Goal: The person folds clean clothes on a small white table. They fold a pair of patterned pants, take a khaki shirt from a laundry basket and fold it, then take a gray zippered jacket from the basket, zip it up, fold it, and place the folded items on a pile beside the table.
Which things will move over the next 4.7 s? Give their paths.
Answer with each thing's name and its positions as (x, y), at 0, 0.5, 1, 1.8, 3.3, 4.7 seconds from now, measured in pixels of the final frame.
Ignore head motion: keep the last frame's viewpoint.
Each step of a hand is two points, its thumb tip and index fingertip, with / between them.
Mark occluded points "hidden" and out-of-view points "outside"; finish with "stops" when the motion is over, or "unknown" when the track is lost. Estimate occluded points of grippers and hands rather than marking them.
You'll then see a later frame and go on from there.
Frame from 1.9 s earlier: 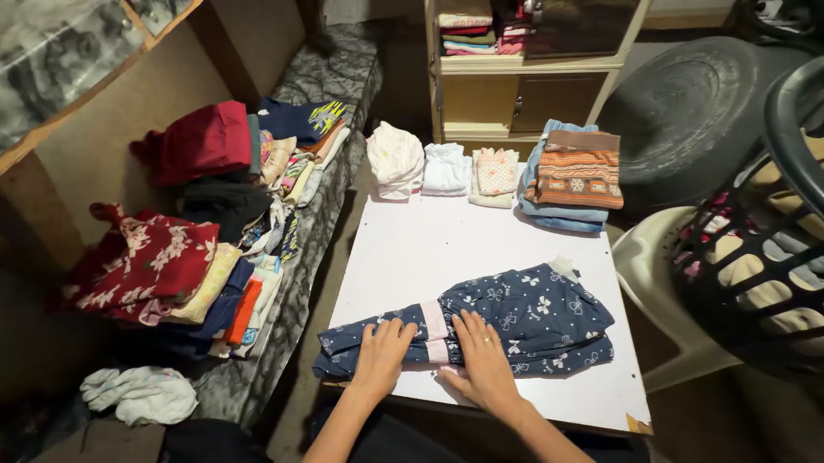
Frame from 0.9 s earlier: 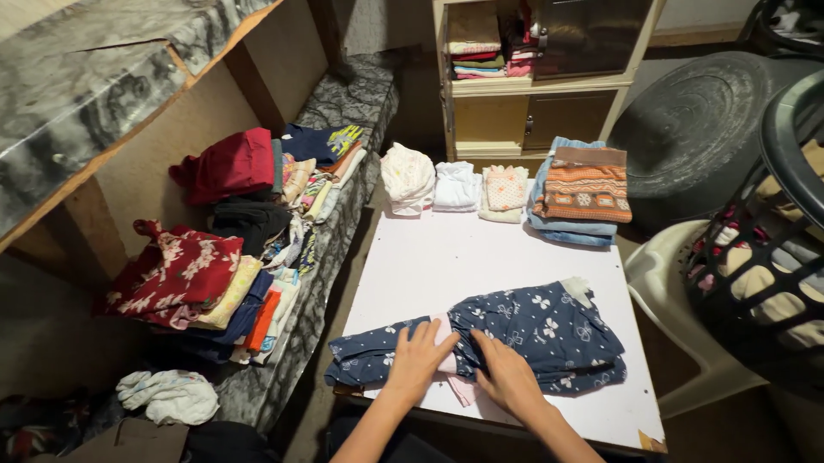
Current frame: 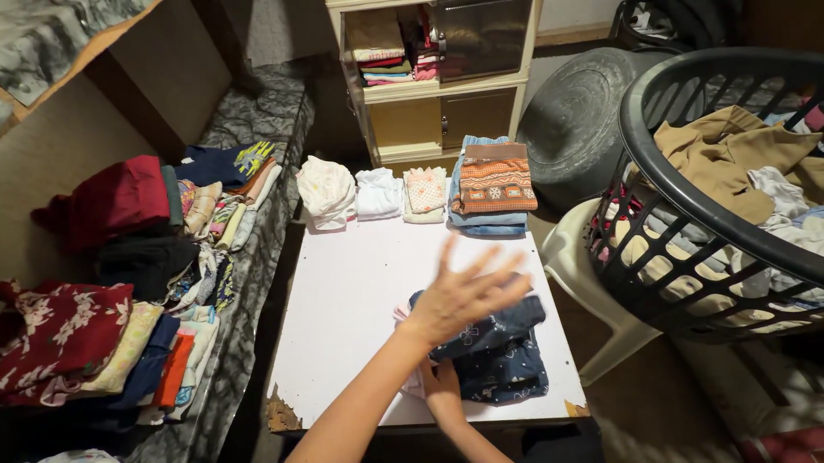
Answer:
navy patterned garment with pink bow: (489, 347) (483, 336) (482, 336) (464, 342) (264, 270) (154, 166)
left hand: (491, 291)/(519, 280) (446, 330)/(436, 297) (448, 304)/(440, 299) (446, 319)/(429, 309) (260, 289)/(266, 275) (177, 165)/(152, 160)
right hand: (419, 352)/(427, 368) (428, 363)/(424, 353) (474, 347)/(465, 346) (493, 343)/(487, 344) (365, 287)/(365, 268) (360, 309)/(361, 288)

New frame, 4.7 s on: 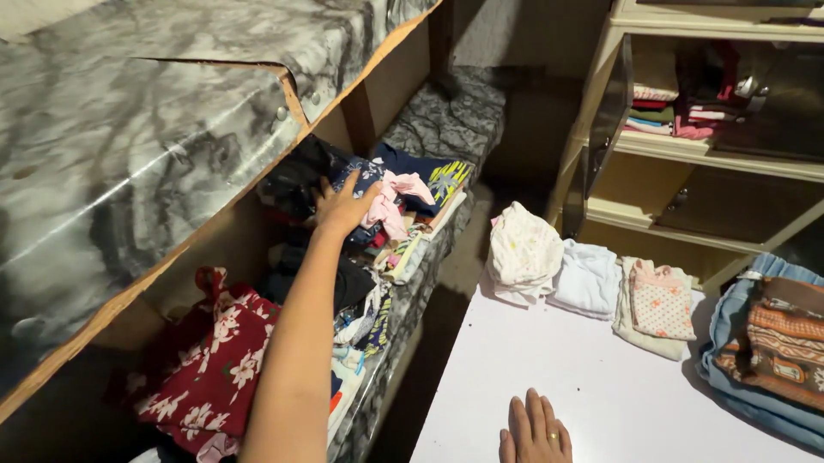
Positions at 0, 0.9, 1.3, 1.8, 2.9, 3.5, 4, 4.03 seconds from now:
navy patterned garment with pink bow: (360, 186) (346, 209) stops
left hand: (380, 189)/(354, 170) (476, 271)/(463, 217) outside/(715, 372) outside outside outside outside outside
right hand: (511, 434)/(518, 401) (514, 447)/(526, 410) (682, 439)/(696, 393) unknown

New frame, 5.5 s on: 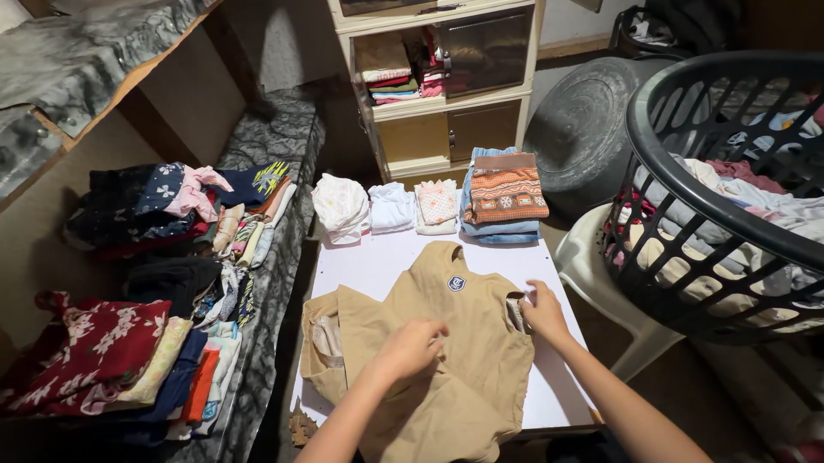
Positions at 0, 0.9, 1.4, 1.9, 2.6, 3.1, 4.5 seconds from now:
khaki shirt: (431, 354) (410, 342) (355, 331) (349, 322) (375, 365) (360, 375) (421, 293)
left hand: (438, 343)/(442, 334) (418, 323)/(417, 311) (328, 266)/(320, 260) (298, 208)/(294, 222) (295, 315)/(298, 322) (336, 249)/(327, 254) (273, 232)/(277, 222)
right hand: (522, 301)/(530, 282) (504, 242)/(509, 218) (431, 278)/(437, 220) (398, 299)/(408, 252) (468, 280)/(462, 275) (374, 307)/(367, 305) (525, 237)/(505, 209)

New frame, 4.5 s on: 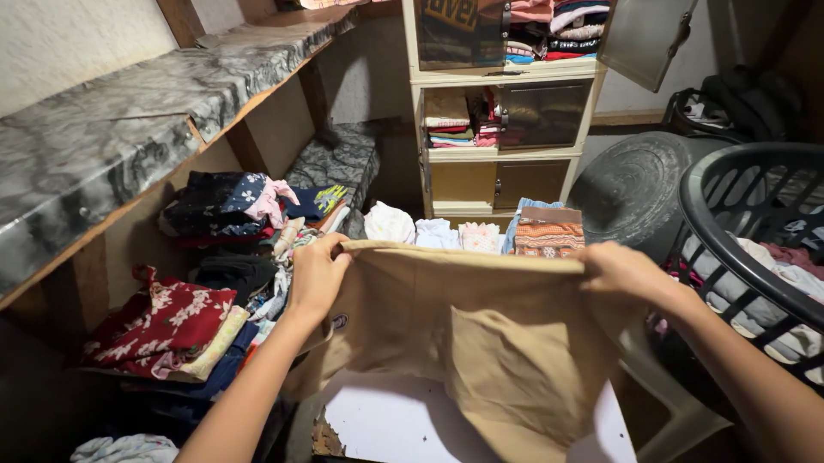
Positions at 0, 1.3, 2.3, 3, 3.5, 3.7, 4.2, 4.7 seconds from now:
khaki shirt: (470, 328) (461, 391) (460, 393) (476, 385) (477, 362) (472, 370) (473, 366) (468, 357)
left hand: (346, 250)/(350, 242) (384, 358)/(389, 353) (401, 334)/(408, 323) (394, 308)/(397, 280) (379, 446)/(390, 414) (386, 433)/(392, 418) (369, 424)/(373, 410) (370, 421)/(378, 388)
right hand: (574, 290)/(556, 261) (554, 312)/(556, 312) (524, 325)/(522, 299) (544, 302)/(529, 269) (456, 452)/(463, 433) outside/(430, 432) outside/(504, 437) (574, 382)/(577, 375)

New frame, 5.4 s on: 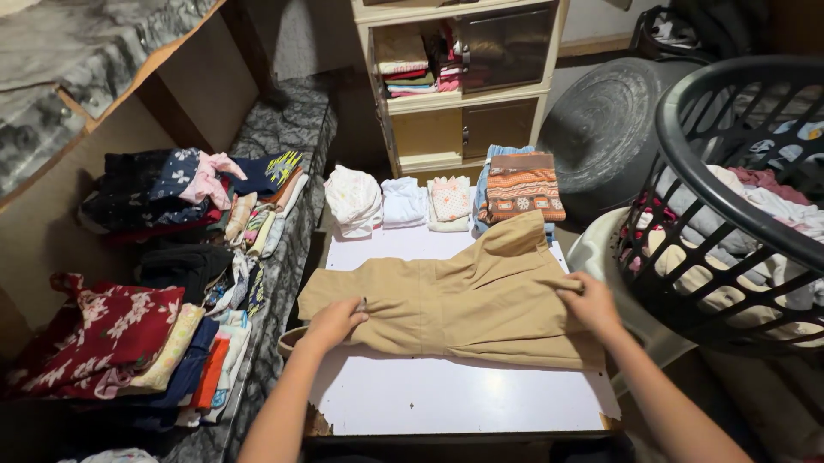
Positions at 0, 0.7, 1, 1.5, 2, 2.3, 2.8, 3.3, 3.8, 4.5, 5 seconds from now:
khaki shirt: (457, 302) (445, 304) (441, 305) (445, 299) (438, 312) (443, 318) stops
left hand: (364, 319)/(356, 313) (347, 316)/(340, 295) (291, 317)/(278, 315) (302, 336)/(293, 338) (285, 343)/(274, 342) (313, 341)/(306, 327) (388, 327)/(370, 326) (386, 331)/(370, 306) (429, 345)/(422, 321) (393, 326)/(385, 324) (377, 330)/(366, 330)
right hand: (558, 293)/(563, 283) (553, 306)/(551, 272) (472, 325)/(461, 302) (443, 352)/(432, 320) (514, 358)/(493, 338) (496, 349)/(499, 341) (502, 307)/(513, 296) (507, 305)/(518, 300) (486, 258)/(470, 240) (489, 318)/(495, 305) (507, 326)/(513, 311)

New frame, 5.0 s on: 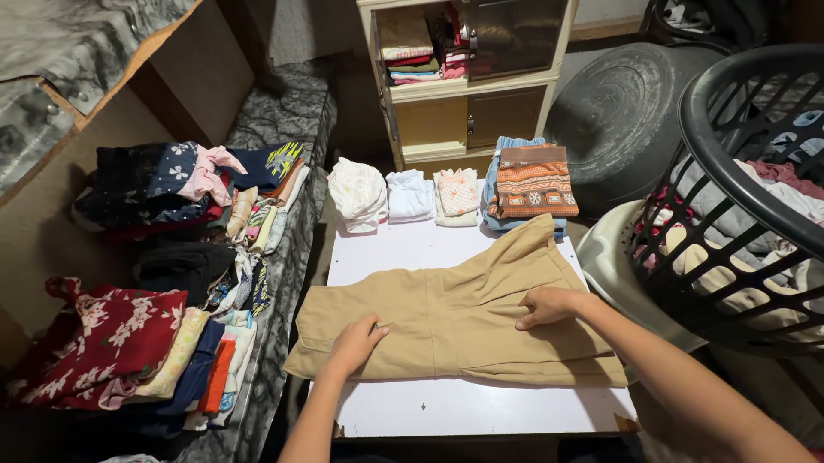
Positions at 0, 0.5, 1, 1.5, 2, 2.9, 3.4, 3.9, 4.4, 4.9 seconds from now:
khaki shirt: (453, 324) (455, 324) (450, 320) (456, 334) (460, 341) (456, 348) (461, 348) (460, 340) (459, 346) (453, 353)
left hand: (386, 330)/(374, 330) (441, 349)/(426, 330) (440, 346)/(427, 330) (434, 351)/(421, 335) (376, 321)/(387, 295) (369, 359)/(379, 344) (329, 324)/(330, 309) (302, 316)/(306, 308) (362, 341)/(364, 320) (395, 357)/(404, 342)
right hand: (519, 327)/(524, 310) (521, 323)/(529, 305) (496, 247)/(475, 227) (522, 333)/(511, 321) (532, 363)/(505, 341) (532, 360)/(523, 351) (437, 335)/(431, 329) (439, 336)/(434, 330) (437, 338)/(432, 332) (550, 358)/(542, 343)

